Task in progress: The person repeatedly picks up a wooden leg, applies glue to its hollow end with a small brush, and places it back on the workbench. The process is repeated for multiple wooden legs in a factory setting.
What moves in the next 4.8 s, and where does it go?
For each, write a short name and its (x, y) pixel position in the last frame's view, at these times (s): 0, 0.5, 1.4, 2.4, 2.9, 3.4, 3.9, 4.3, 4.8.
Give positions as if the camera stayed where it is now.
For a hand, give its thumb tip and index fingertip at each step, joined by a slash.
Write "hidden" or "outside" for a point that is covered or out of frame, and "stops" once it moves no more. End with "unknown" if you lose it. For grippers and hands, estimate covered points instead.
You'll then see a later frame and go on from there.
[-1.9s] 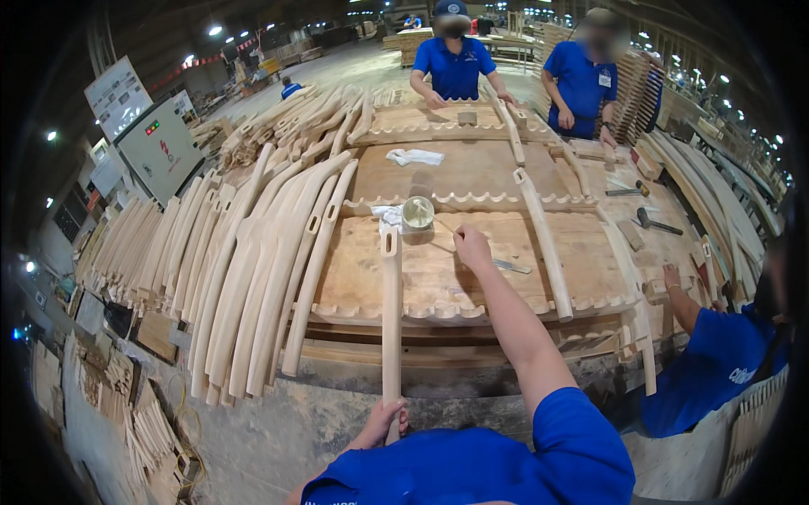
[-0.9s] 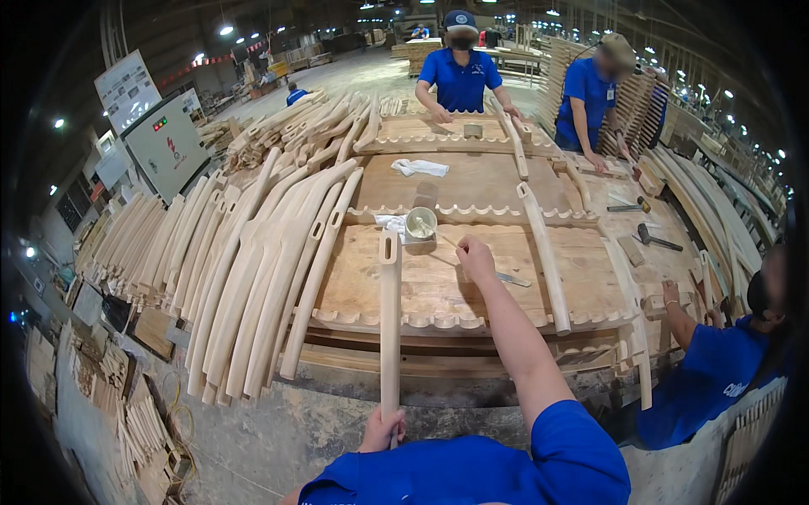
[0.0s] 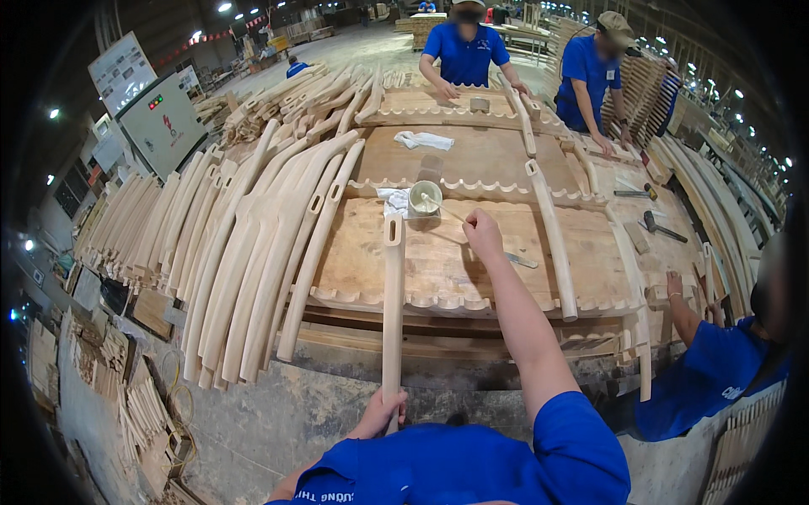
thin wooden glue brush: (453, 215) (459, 209) (440, 213) (442, 217) (441, 215) (438, 213) (396, 208) (393, 212) (396, 216)
right hand: (467, 221)/(469, 221) (469, 215)/(470, 213) (453, 214)/(461, 215) (457, 221)/(466, 224) (454, 219)/(462, 222) (457, 210)/(460, 209) (405, 199)/(408, 197) (403, 193)/(408, 197) (417, 203)/(415, 204)

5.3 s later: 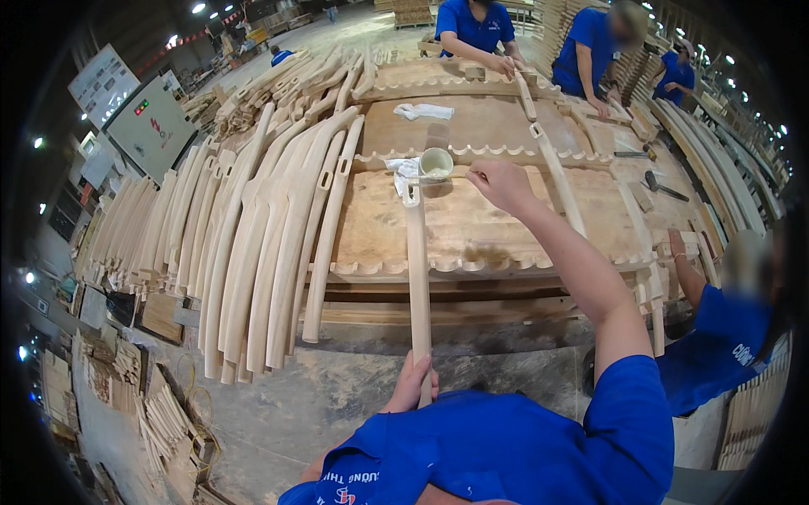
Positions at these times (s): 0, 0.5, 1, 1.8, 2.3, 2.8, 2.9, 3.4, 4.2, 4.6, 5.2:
thin wooden glue brush: (450, 177) (441, 178) (451, 177) (451, 186) (439, 191) (451, 201) (451, 203) (456, 212) (459, 173) (454, 183) (453, 193)
right hand: (470, 174)/(475, 176) (464, 176)/(466, 173) (474, 176)/(479, 176) (489, 178)/(490, 178) (477, 185)/(477, 183) (478, 205)/(478, 204) (477, 206)/(479, 206) (484, 209)/(483, 208) (482, 179)/(482, 176) (479, 186)/(480, 184) (477, 198)/(480, 199)

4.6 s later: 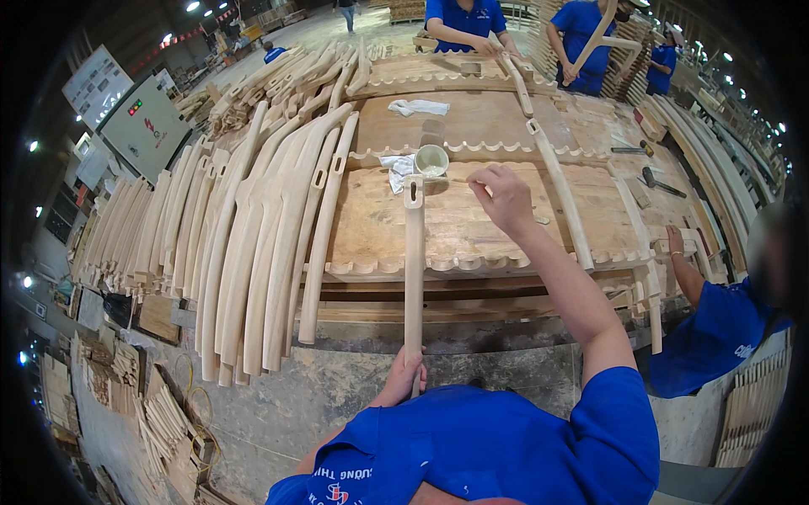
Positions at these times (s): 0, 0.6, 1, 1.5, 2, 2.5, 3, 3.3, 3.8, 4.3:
short slotted wooden leg: (415, 278) (414, 278) (413, 277) (417, 277) (504, 201) (619, 196) (608, 196) (620, 191) stops
thin wooden glue brush: (450, 181) (449, 191) (449, 206) (469, 200) (618, 251) (678, 353) (671, 328) (649, 309) (566, 283) (488, 291)
left hand: (419, 354)/(424, 350) (418, 353)/(424, 350) (418, 354)/(424, 350) (419, 353)/(423, 349) (502, 313)/(498, 276) (636, 220)/(620, 198) (629, 229)/(609, 202) (569, 206)/(557, 175) (283, 299)/(265, 271) (272, 285)/(284, 278)
right hand: (475, 184)/(476, 182) (473, 196)/(476, 197) (476, 209)/(477, 209) (485, 221)/(479, 225) (605, 286)/(599, 282) (666, 373)/(663, 371) (660, 353)/(657, 352) (646, 324)/(641, 323) (566, 315)/(560, 315) (498, 321)/(491, 319)

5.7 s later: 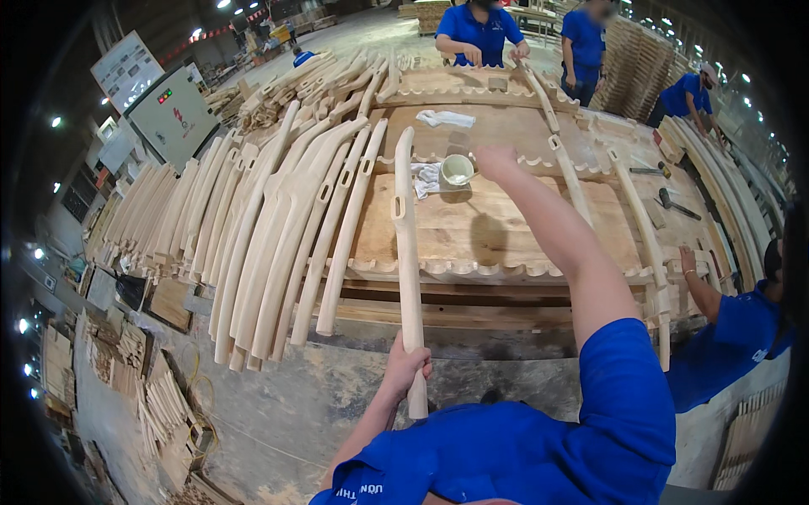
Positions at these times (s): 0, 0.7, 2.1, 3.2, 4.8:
thin wooden glue brush: (465, 151) (491, 177) (472, 183) (488, 173) (453, 216)
right hand: (485, 163)/(483, 162) (509, 178)/(509, 177) (480, 190)/(482, 190) (497, 185)/(500, 185) (480, 218)/(479, 221)

